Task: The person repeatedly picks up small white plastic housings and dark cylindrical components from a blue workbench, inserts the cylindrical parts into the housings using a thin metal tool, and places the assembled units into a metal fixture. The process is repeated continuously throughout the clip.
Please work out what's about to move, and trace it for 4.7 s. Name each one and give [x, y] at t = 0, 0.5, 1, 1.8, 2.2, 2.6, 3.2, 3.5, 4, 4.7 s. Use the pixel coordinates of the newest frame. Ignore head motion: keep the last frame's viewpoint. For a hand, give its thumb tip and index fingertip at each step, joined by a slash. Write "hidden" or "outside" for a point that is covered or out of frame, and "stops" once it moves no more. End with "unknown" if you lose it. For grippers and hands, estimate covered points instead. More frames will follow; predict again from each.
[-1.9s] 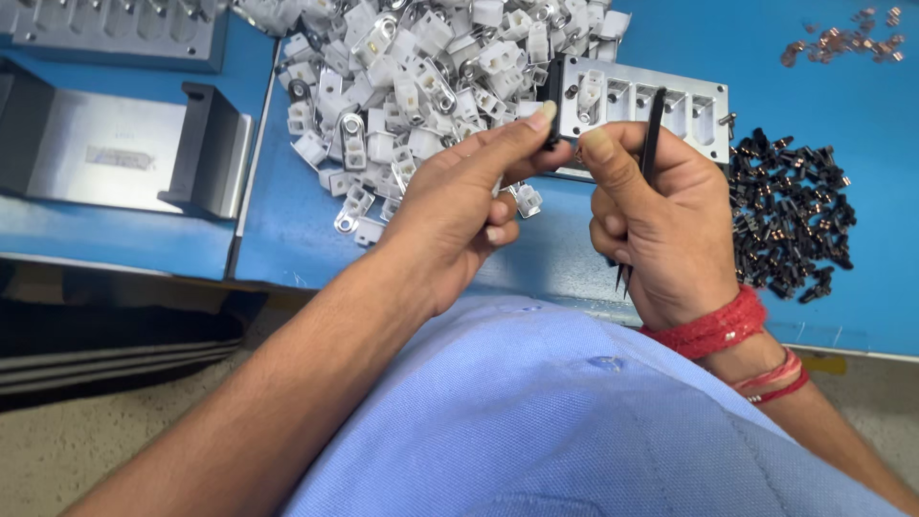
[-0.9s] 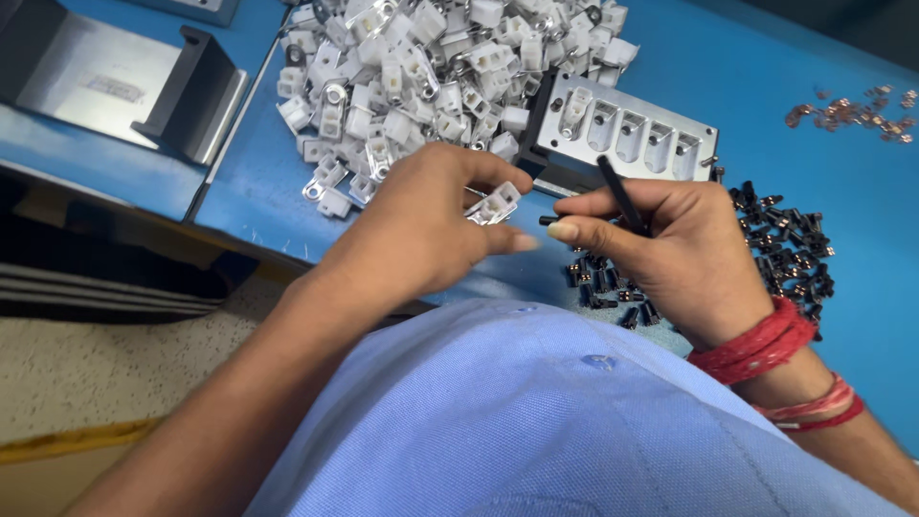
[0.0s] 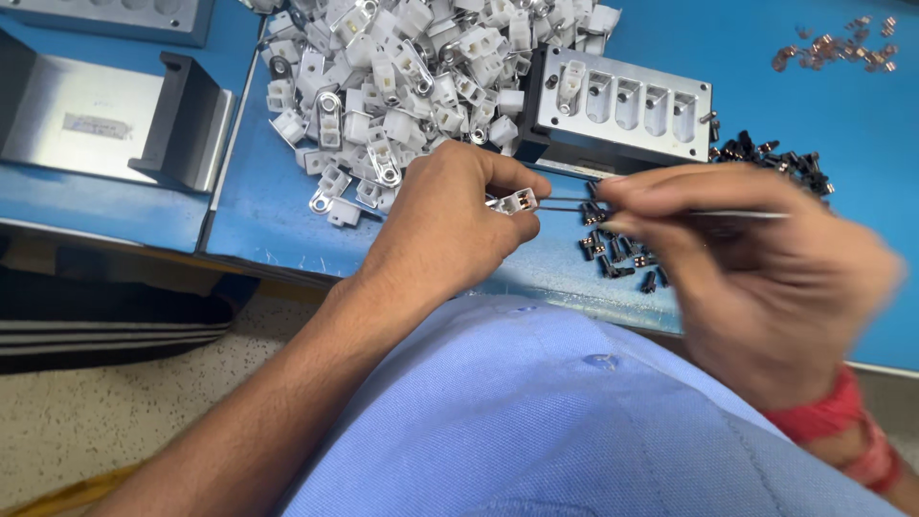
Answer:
black tweezers: [653, 210] [819, 144] [719, 212] [625, 252] [634, 210] [586, 203] [708, 159] [658, 156] [690, 131] [627, 139]
white plastic housing: [514, 203] [602, 73] [601, 87] stops
white plastic housing: hidden [506, 188] [506, 188] [500, 185] [530, 184] [521, 181] [539, 199] [611, 154] [631, 97] [631, 97]
left hand: [531, 224]/[541, 192] [611, 91]/[605, 48] [609, 99]/[607, 49] [509, 201]/[525, 140] [531, 194]/[524, 166] [543, 196]/[546, 165] [540, 225]/[548, 178] [523, 200]/[530, 107] [410, 159]/[406, 111] [542, 183]/[540, 141]
right hand: [624, 211]/[635, 192] [773, 141]/[800, 120] [706, 204]/[708, 184] [579, 259]/[603, 244] [566, 202]/[595, 201] [574, 200]/[572, 190] [655, 172]/[652, 147] [598, 175]/[621, 136] [640, 127]/[664, 100] [586, 146]/[576, 156]

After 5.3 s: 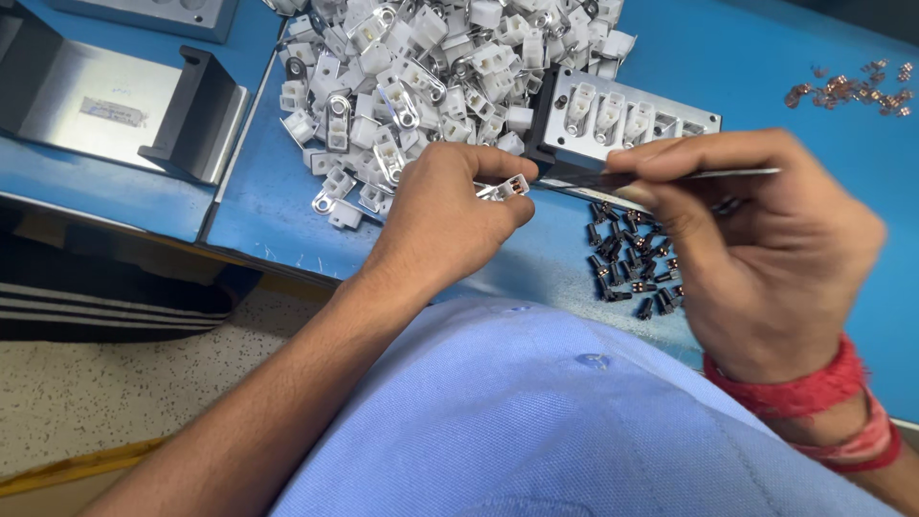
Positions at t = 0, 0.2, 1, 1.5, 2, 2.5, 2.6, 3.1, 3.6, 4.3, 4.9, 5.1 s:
black tweezers: [653, 178] [589, 191] [714, 132] [626, 231] [590, 147] [669, 175] [672, 179] [637, 207] [744, 141] [823, 200] [777, 195] [663, 164]
five-slot metal fixture: [636, 124] [636, 124] [636, 124] [636, 124] [636, 124] [636, 124] [636, 124] [636, 124] [636, 124] [623, 133] [59, 65] [46, 75]
white plastic housing: [504, 190] [493, 195] [662, 135] [668, 130] [668, 130] [668, 130] [668, 130] [668, 130] [668, 130] [651, 140] hidden hidden
white plastic housing: hidden hidden hidden hidden [494, 154] [514, 178] [524, 181] [609, 198] [711, 131] [679, 150] hidden hidden
left hand: [525, 207]/[529, 177] [518, 223]/[530, 185] [411, 93]/[352, 53] [409, 112]/[365, 74] [511, 175]/[532, 131] [527, 201]/[535, 165] [535, 205]/[542, 167] [609, 265]/[617, 147] [581, 249]/[575, 221] [624, 141]/[612, 143] outside/[23, 37] outside/[44, 64]
right hand: [636, 179]/[649, 160] [576, 178]/[582, 153] [655, 140]/[694, 107] [566, 242]/[594, 233] [518, 152]/[538, 134] [642, 193]/[654, 167] [646, 186]/[660, 160] [615, 207]/[621, 178] [681, 141]/[719, 131] [777, 180]/[785, 185] [761, 126]/[755, 134] [629, 79]/[618, 97]

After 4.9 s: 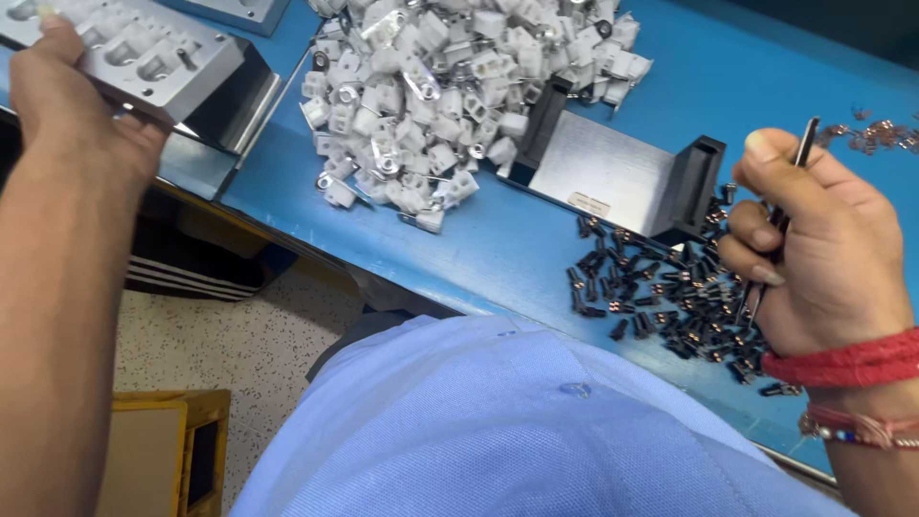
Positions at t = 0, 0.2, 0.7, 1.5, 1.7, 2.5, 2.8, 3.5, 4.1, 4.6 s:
black tweezers: [777, 223] [649, 176] [619, 168] [571, 154] [715, 222] [686, 162] [642, 234] [525, 178] [524, 209] [587, 219]
five-slot metal fixture: [122, 46] [115, 55] [108, 21] [108, 21] [108, 21] [108, 21] hidden hidden hidden hidden
five-slot metal fixture: [230, 7] [230, 7] outside [520, 197] [658, 252] [619, 140] stops
white plastic housing: hidden hidden hidden hidden hidden [452, 180] [456, 175] [407, 138] [453, 203] [477, 225]
small black cylindrical component: hidden hidden hidden hidden hidden hidden hidden [453, 158] [465, 198] [489, 222]
left hand: [68, 22]/[100, 21] [75, 40]/[118, 47] [49, 104]/[115, 121] [268, 237]/[272, 260] [319, 259]/[319, 285] [456, 199]/[431, 164] [467, 195]/[448, 168] [430, 154]/[446, 112] [473, 217]/[474, 189] [493, 243]/[497, 219]
right hand: [763, 149]/[759, 158] [620, 90]/[612, 107] outside [496, 272]/[516, 144] [639, 327]/[657, 212] [623, 180]/[650, 164] [571, 235]/[610, 239] [458, 175]/[477, 167] [510, 211]/[506, 199] [572, 220]/[579, 203]

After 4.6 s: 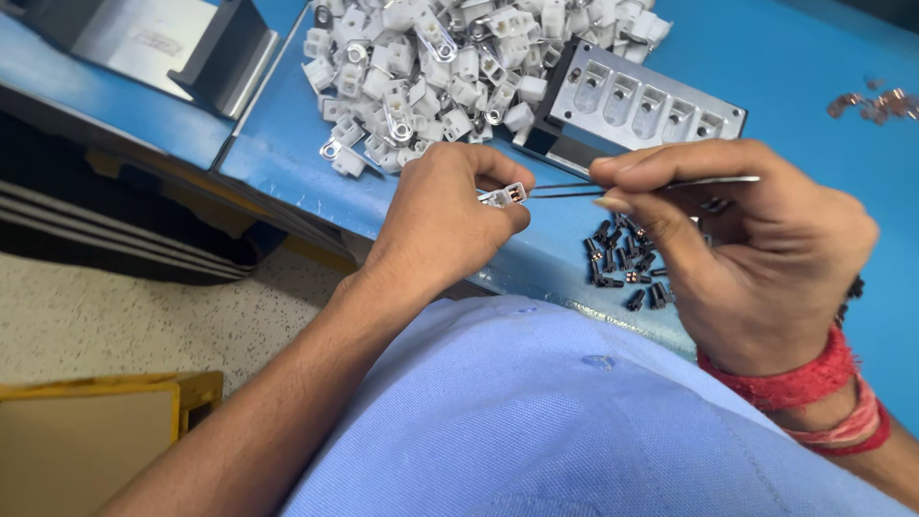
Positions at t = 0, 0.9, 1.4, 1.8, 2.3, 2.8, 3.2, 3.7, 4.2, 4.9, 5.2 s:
black tweezers: [639, 185] [663, 65] [693, 143] [594, 218] [562, 193] [536, 198] [587, 177] [586, 193] [667, 79] [612, 243] [609, 176]
white plastic housing: [503, 197] [605, 65] [578, 75] stops
white plastic housing: hidden [446, 159] [455, 151] [454, 163] [452, 181] [447, 168] [477, 187] [526, 200] [612, 81] [605, 83] [605, 83]
white plastic housing: hidden hidden hidden hidden hidden hidden hidden hidden [440, 151] [506, 206] [497, 201]
small black cylindrical component: hidden hidden hidden [555, 194] [516, 183] [468, 169] [493, 186] hidden hidden hidden hidden
left hand: [520, 215]/[521, 190] [437, 217]/[456, 165] [470, 201]/[473, 188] [491, 201]/[495, 183] [483, 203]/[469, 168] [477, 183]/[485, 145] [495, 212]/[504, 187] [531, 266]/[554, 152] [400, 186]/[456, 170] [544, 216]/[522, 194] [525, 232]/[524, 191]
right hand: [621, 187]/[632, 168] [595, 76]/[630, 49] [641, 127]/[647, 150] [535, 214]/[569, 202] [499, 198]/[519, 186] [494, 180]/[501, 169] [568, 181]/[573, 155] [528, 216]/[546, 180] [609, 95]/[643, 64] [572, 254]/[591, 234] [582, 177]/[571, 203]

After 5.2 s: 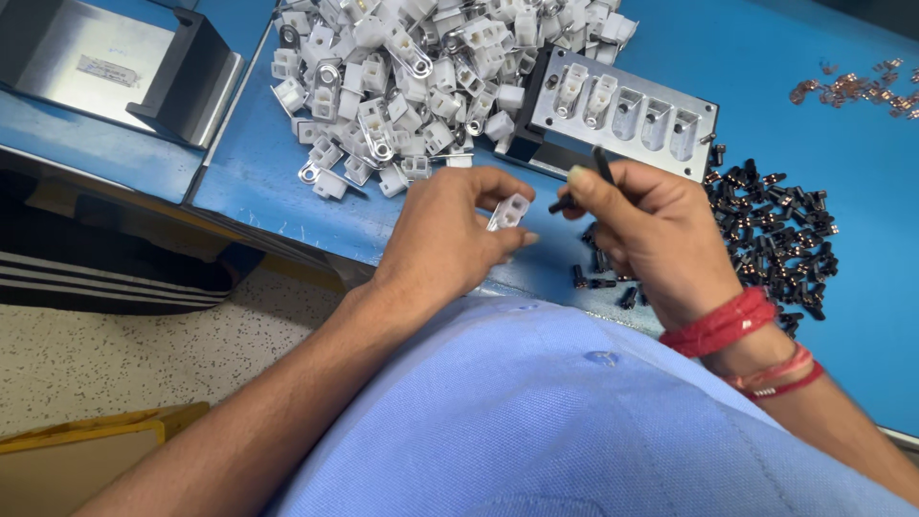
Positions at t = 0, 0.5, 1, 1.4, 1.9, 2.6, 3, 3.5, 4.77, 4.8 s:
black tweezers: [609, 180] [570, 199] [574, 193] [620, 159] [687, 117] [623, 160] [573, 212] [599, 189] [659, 209] [665, 206]
white plastic housing: [507, 213] [499, 177] [489, 201] [580, 158] [633, 102] stops
white plastic housing: hidden hidden hidden hidden hidden [504, 179] [503, 182] [504, 210] [653, 120] [653, 120]
small black cylindrical component: [560, 205] [511, 173] hidden hidden hidden hidden hidden hidden hidden hidden
small black cylindrical component: hidden hidden hidden hidden hidden [565, 181] [511, 179] hidden hidden hidden
left hand: [533, 239]/[526, 199] [521, 193]/[524, 162] [506, 222]/[519, 186] [530, 229]/[529, 121] [387, 145]/[362, 97] [528, 204]/[525, 155] [519, 200]/[523, 169] [508, 234]/[524, 198] [499, 189]/[487, 158] [505, 192]/[492, 160]
right hand: [584, 183]/[573, 208] [549, 198]/[549, 183] [553, 187]/[564, 166] [570, 178]/[596, 144] [632, 132]/[664, 98] [586, 170]/[572, 188] [557, 223]/[556, 209] [570, 185]/[574, 160] [604, 212]/[635, 204] [608, 206]/[638, 201]

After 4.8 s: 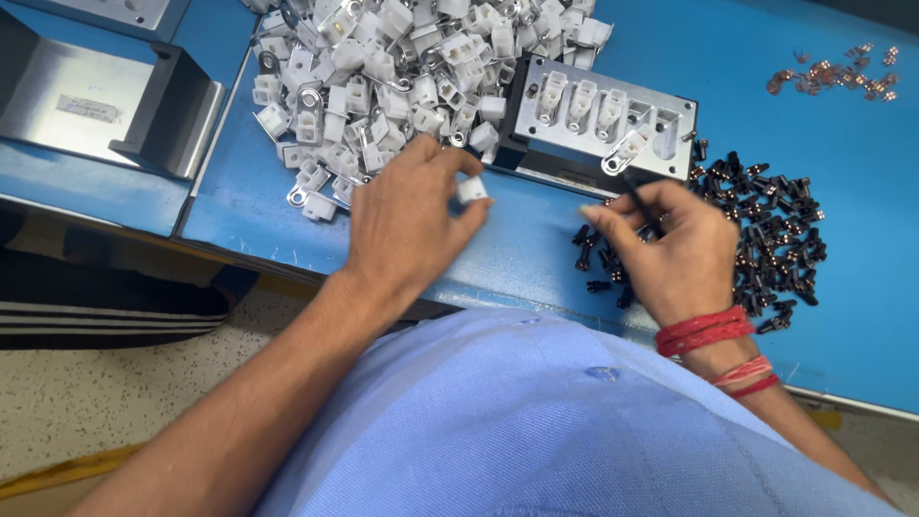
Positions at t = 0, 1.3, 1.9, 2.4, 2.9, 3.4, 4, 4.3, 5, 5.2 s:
black tweezers: [646, 211] [604, 210] [613, 196] [608, 186] [707, 123] [764, 117] [498, 118] [523, 139] [721, 207] [759, 210]
five-slot metal fixture: [609, 116] [609, 116] [609, 116] [609, 116] [592, 118] [99, 62] [90, 98] stops
five-slot metal fixture: [108, 10] [108, 10] [108, 10] [108, 10] [108, 10] [108, 10] [108, 10] [116, 2] [606, 101] [618, 114]
white plastic housing: [582, 105] [582, 105] [582, 105] [582, 105] [569, 104] [344, 87] [21, 64] [21, 64] hidden hidden
white plastic housing: [612, 113] [612, 113] [612, 113] [612, 113] [598, 113] [376, 93] [46, 64] [46, 64] hidden hidden
white plastic housing: [625, 152] [625, 152] [625, 152] [625, 152] [630, 122] [401, 102] [86, 73] [86, 73] hidden hidden
white plastic housing: [471, 190] [495, 220] [480, 203] [532, 192] [653, 127] [447, 108] [114, 77] [114, 77] [114, 77] hidden
small black cylindrical component: hidden [545, 225] [484, 199] hidden hidden hidden hidden hidden hidden hidden
left hand: [486, 206]/[471, 174] [522, 238]/[511, 199] [486, 224]/[491, 195] [544, 235]/[553, 147] [592, 134]/[596, 139] [23, 72]/[43, 68] [116, 12]/outside [148, 67]/outside [630, 180]/[667, 56] [647, 187]/[671, 76]
right hand: [589, 214]/[619, 207] [558, 241]/[553, 221] [565, 213]/[570, 187] [562, 221]/[578, 178] [647, 142]/[676, 109] [744, 112]/[737, 109] [459, 119]/[467, 107] [487, 140]/[498, 131] [695, 204]/[692, 197] [738, 213]/[726, 205]

